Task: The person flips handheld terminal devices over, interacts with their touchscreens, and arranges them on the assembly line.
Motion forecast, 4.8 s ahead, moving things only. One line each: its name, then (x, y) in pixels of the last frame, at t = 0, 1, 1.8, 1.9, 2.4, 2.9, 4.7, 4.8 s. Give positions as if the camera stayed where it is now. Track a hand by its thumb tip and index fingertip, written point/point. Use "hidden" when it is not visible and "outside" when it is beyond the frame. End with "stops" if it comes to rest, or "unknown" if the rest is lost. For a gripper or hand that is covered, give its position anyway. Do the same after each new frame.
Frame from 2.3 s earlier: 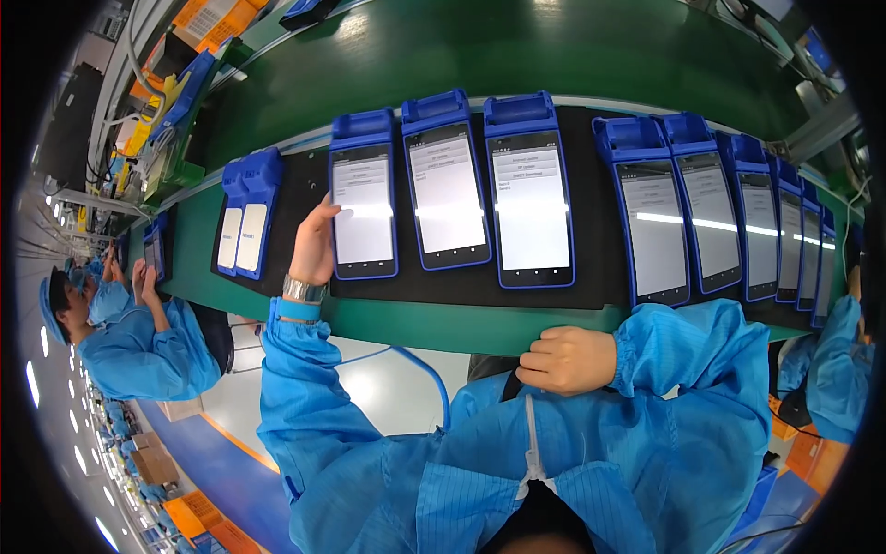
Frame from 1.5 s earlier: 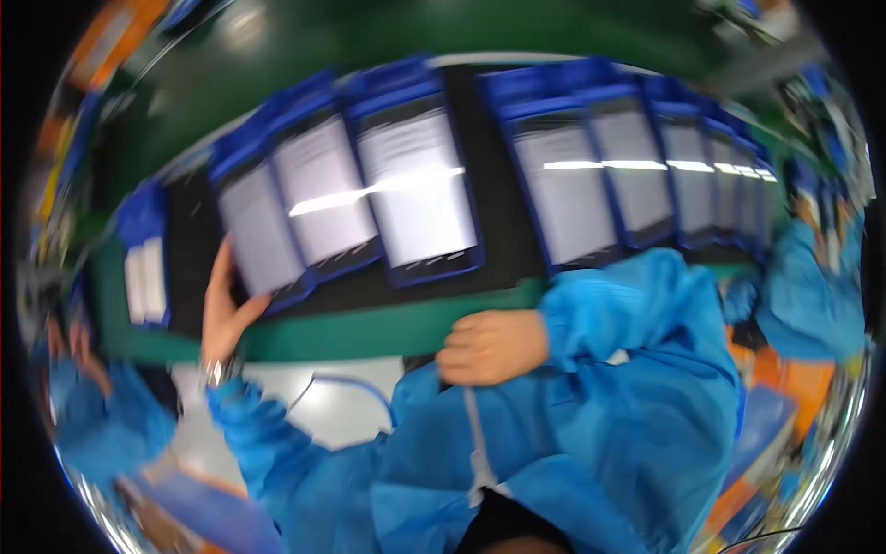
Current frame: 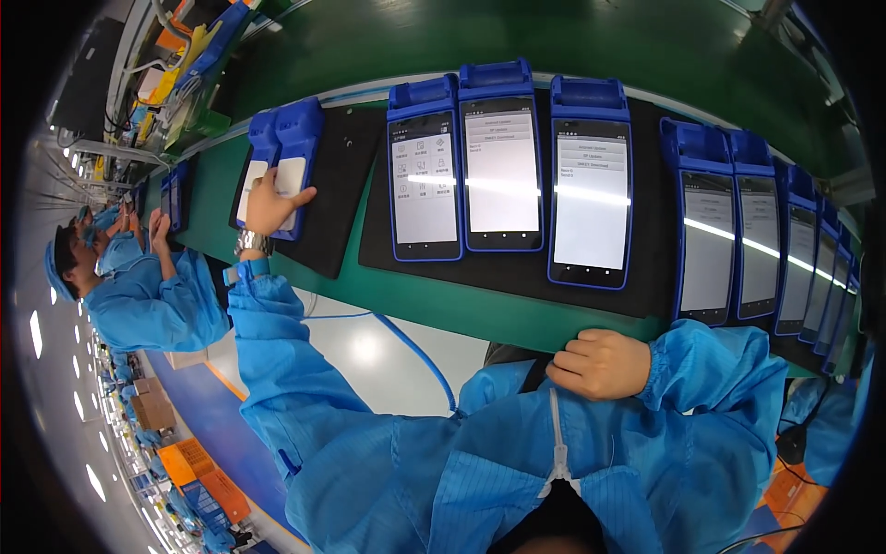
blue handheld terminal: (293, 166) (322, 172) (321, 175) (323, 165) stops
blue handheld terminal: (257, 169) (257, 169) (257, 169) (257, 169) (263, 164) (269, 179) (271, 151) (270, 152)
left hand: (311, 190)/(274, 166) (310, 171)/(301, 141) (291, 193)/(296, 186) (276, 193)/(277, 184) (269, 189)/(242, 178) (246, 179)/(264, 173) (301, 149)/(270, 131) (298, 152)/(268, 133)

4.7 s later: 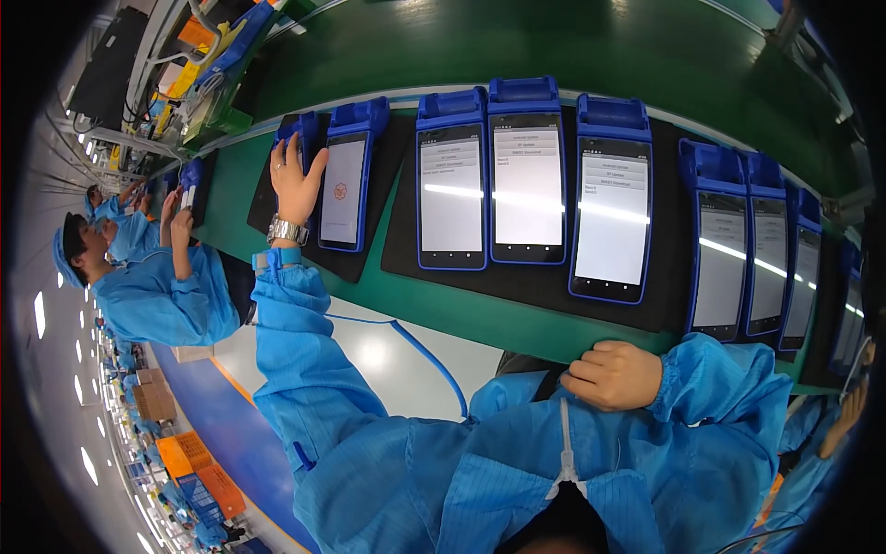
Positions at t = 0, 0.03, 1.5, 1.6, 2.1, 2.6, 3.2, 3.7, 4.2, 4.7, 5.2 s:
blue handheld terminal: (451, 180) (451, 180) (421, 179) (436, 177) (612, 205) (694, 231) stops
blue handheld terminal: (526, 172) (526, 172) (504, 165) (518, 167) (688, 209) (747, 231) stops
blue handheld terminal: (611, 202) (611, 202) (590, 195) (605, 198) (750, 253) (791, 264) stops
blue handheld terminal: (717, 244) (717, 244) (692, 241) (695, 243) (789, 287) (823, 304) stops
blue handheld terminal: (766, 247) (766, 247) (752, 243) (756, 246) (823, 300) (844, 314) stops
blue handheld terminal: (802, 271) (802, 271) (798, 271) (801, 273) (842, 321) (853, 328) stops
blue handheld terminal: (347, 177) (347, 177) (347, 177) (347, 177) (347, 177) (347, 177) (355, 142) (437, 150) (574, 204) stops
blue handheld terminal: (295, 152) (295, 153) (323, 170) (323, 170) (323, 170) (323, 170) (323, 170) (379, 175) (472, 192) stops
black foam mat: (526, 284) (526, 284) (507, 273) (517, 278) (668, 311) (715, 329) stops
black foam mat: (761, 342) (761, 342) (741, 337) (746, 340) (804, 374) (825, 377) stops
black foam mat: (318, 235) (318, 235) (318, 235) (318, 235) (318, 235) (318, 235) (375, 183) (440, 181) (470, 273) stops
left hand: (325, 153)/(294, 132) (322, 154)/(292, 134) (338, 169)/(380, 156) (342, 169)/(384, 157) (475, 185)/(520, 158) (463, 182)/(463, 155) (373, 169)/(385, 143) (451, 188)/(465, 161) (566, 147)/(586, 107) (483, 157)/(464, 92) (409, 187)/(378, 136)
right hand: (578, 387)/(570, 380) (579, 387)/(570, 379) (792, 348)/(791, 334) (793, 348)/(792, 336) (832, 379)/(832, 371) (828, 404)/(837, 408) (631, 413)/(636, 402) (595, 393)/(596, 383) (610, 397)/(609, 389) (614, 392)/(611, 385) (622, 384)/(618, 379)

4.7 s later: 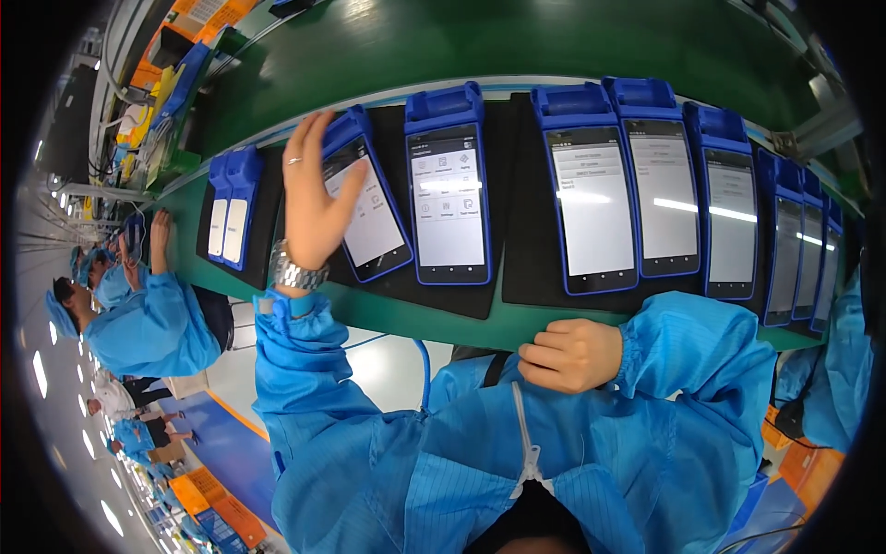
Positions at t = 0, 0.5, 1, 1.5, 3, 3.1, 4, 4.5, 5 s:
blue handheld terminal: (239, 211) (239, 211) (251, 205) (231, 215) (302, 198) stops
blue handheld terminal: (219, 209) (219, 209) (219, 209) (219, 209) (233, 191) (232, 190) (246, 221) (249, 213) (244, 210)
left hand: (359, 165)/(329, 113) (319, 201)/(285, 162) (264, 217)/(235, 204) (207, 214)/(245, 187) (244, 208)/(218, 197) (245, 209)/(219, 198) (234, 214)/(241, 207) (222, 200)/(236, 200) (233, 203)/(227, 188)
right hand: (535, 370)/(529, 363) (543, 361)/(535, 357) (535, 349)/(524, 344) (529, 346)/(518, 341) (547, 329)/(531, 326) (547, 331)/(530, 326) (542, 335)/(527, 330) (538, 337)/(525, 332) (534, 343)/(524, 337)

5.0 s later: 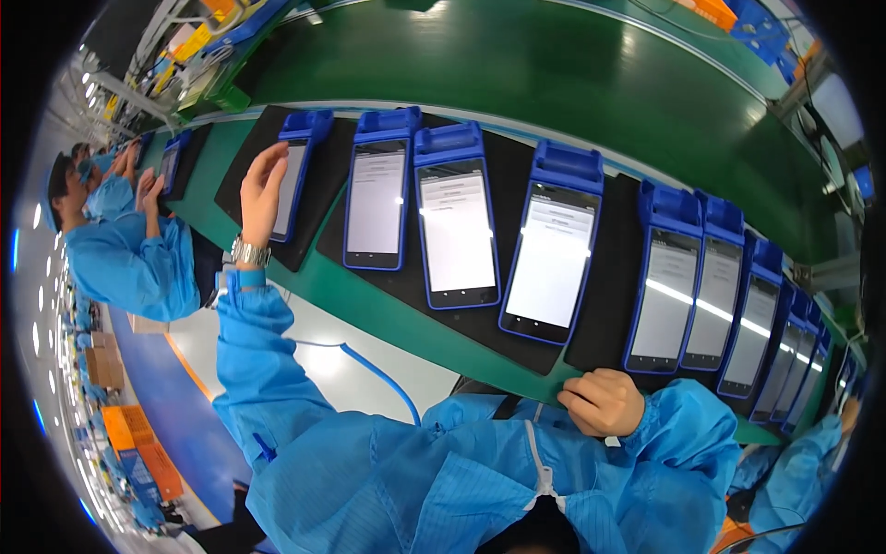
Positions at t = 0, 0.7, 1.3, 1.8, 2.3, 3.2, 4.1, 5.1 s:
blue handheld terminal: (779, 357) (779, 357) (779, 357) (779, 357) (779, 357) (768, 332) (765, 309) (771, 320)
blue handheld terminal: (799, 364) (799, 364) (799, 364) (799, 364) (799, 364) (793, 355) (789, 329) (795, 327)
blue handheld terminal: (811, 384) (811, 384) (811, 384) (811, 384) (811, 384) (806, 386) (804, 361) (811, 345)
blue handheld terminal: (378, 191) (378, 191) (412, 191) (420, 192) stops
blue handheld terminal: (293, 176) (317, 179) (349, 162) (352, 169) (341, 159) hidden hidden hidden
black foam mat: (777, 427) (777, 427) (777, 427) (777, 427) (777, 427) (767, 420) (766, 390) (775, 391)
left hand: (285, 165)/(281, 145) (333, 199)/(296, 163) (362, 192)/(330, 145) (340, 159)/(344, 139) (334, 144)/(342, 122) (605, 424)/(610, 410) (613, 397)/(629, 340) (614, 408)/(629, 351)
right hand: (572, 401)/(567, 395) (571, 402)/(566, 394) (557, 403)/(558, 398) (581, 384)/(578, 372) (514, 327)/(571, 265) (756, 399)/(762, 395) (767, 378)/(769, 378) (784, 375)/(778, 377)

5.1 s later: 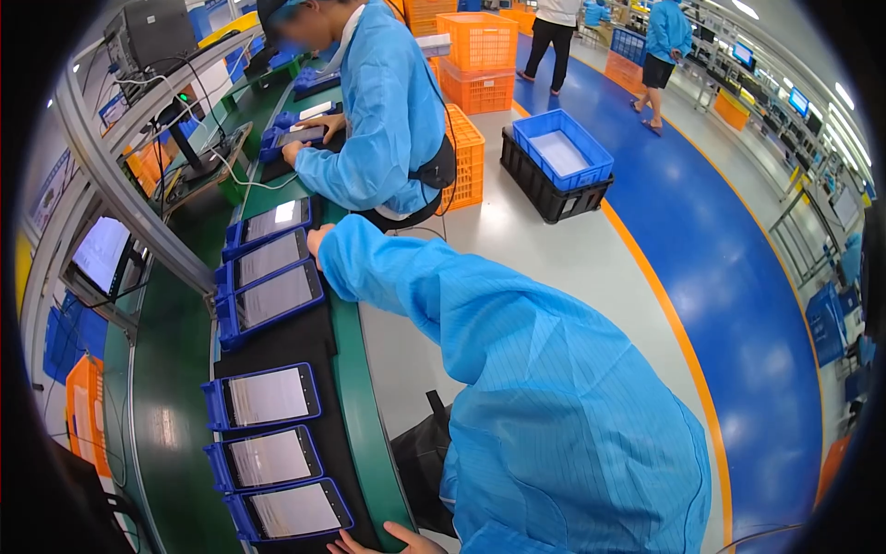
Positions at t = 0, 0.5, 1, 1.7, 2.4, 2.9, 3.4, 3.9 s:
left hand: (385, 519)/(341, 531) (386, 520)/(340, 532) (385, 519)/(332, 540) (395, 522)/(345, 535) (395, 547)/outside unknown
right hand: (307, 239)/(315, 239) (310, 260)/(306, 249) (321, 336)/(304, 317) (334, 337)/(304, 322) (309, 304)/(309, 300) (325, 461)/(318, 475) (359, 529)/(350, 544) (359, 551)/outside

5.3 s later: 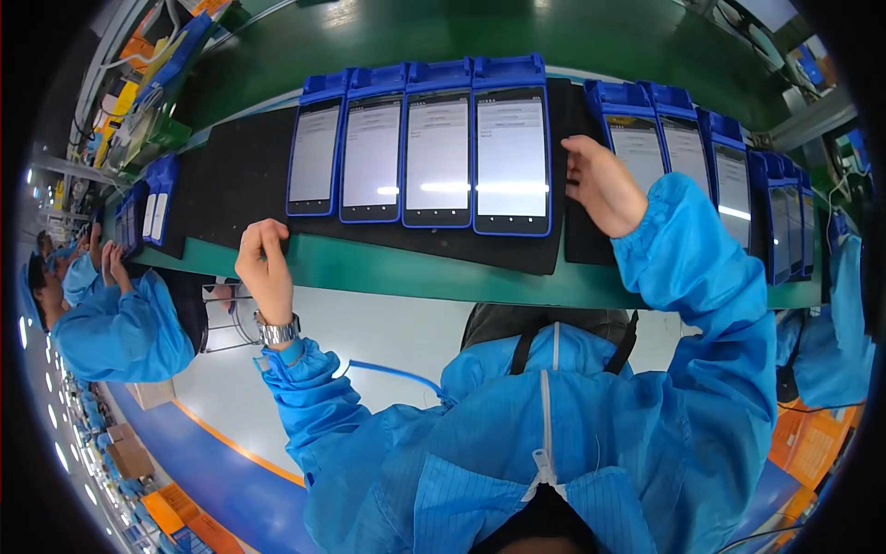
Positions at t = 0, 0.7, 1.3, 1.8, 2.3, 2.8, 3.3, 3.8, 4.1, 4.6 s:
blue handheld terminal: (511, 148) (550, 154) (459, 148) (320, 174) (524, 169) (469, 160) (379, 164) (450, 133) (537, 138) (537, 138)
blue handheld terminal: (438, 147) (472, 153) (383, 151) (273, 183) (443, 177) (388, 147) (326, 146) (384, 131) (462, 138) (462, 138)
blue handheld terminal: (371, 147) (402, 153) (317, 151) (239, 189) (373, 185) (322, 137) (289, 132) (332, 136) (390, 145) (390, 145)
blue handheld terminal: (316, 145) (341, 151) (259, 146) (211, 194) (312, 187) (264, 125) (262, 119) (288, 141) (323, 150) (323, 150)
black foam mat: (422, 241) (446, 249) (355, 256) (273, 266) (424, 281) (358, 250) (297, 232) (378, 222) (441, 234) (441, 234)
black foam mat: (242, 177) (242, 177) (242, 177) (242, 177) (242, 177) (242, 177) (318, 260) (373, 240) (443, 252) (443, 252)
left hand: (275, 225)/(285, 229) (311, 139)/(333, 151) (218, 133)/(256, 146) (191, 183)/(211, 185) (286, 174)/(314, 175) (237, 94)/(277, 117) (236, 104)/(254, 118) (252, 140)/(266, 134) (286, 155)/(301, 157) (193, 228)/(175, 239)
right hand: (562, 138)/(559, 149) (595, 151)/(591, 138) (504, 139)/(522, 127) (350, 178)/(379, 155) (567, 164)/(577, 145) (517, 170)/(541, 140) (411, 190)/(438, 170) (492, 160)/(505, 129) (573, 275)/(569, 242) (615, 305)/(602, 296)

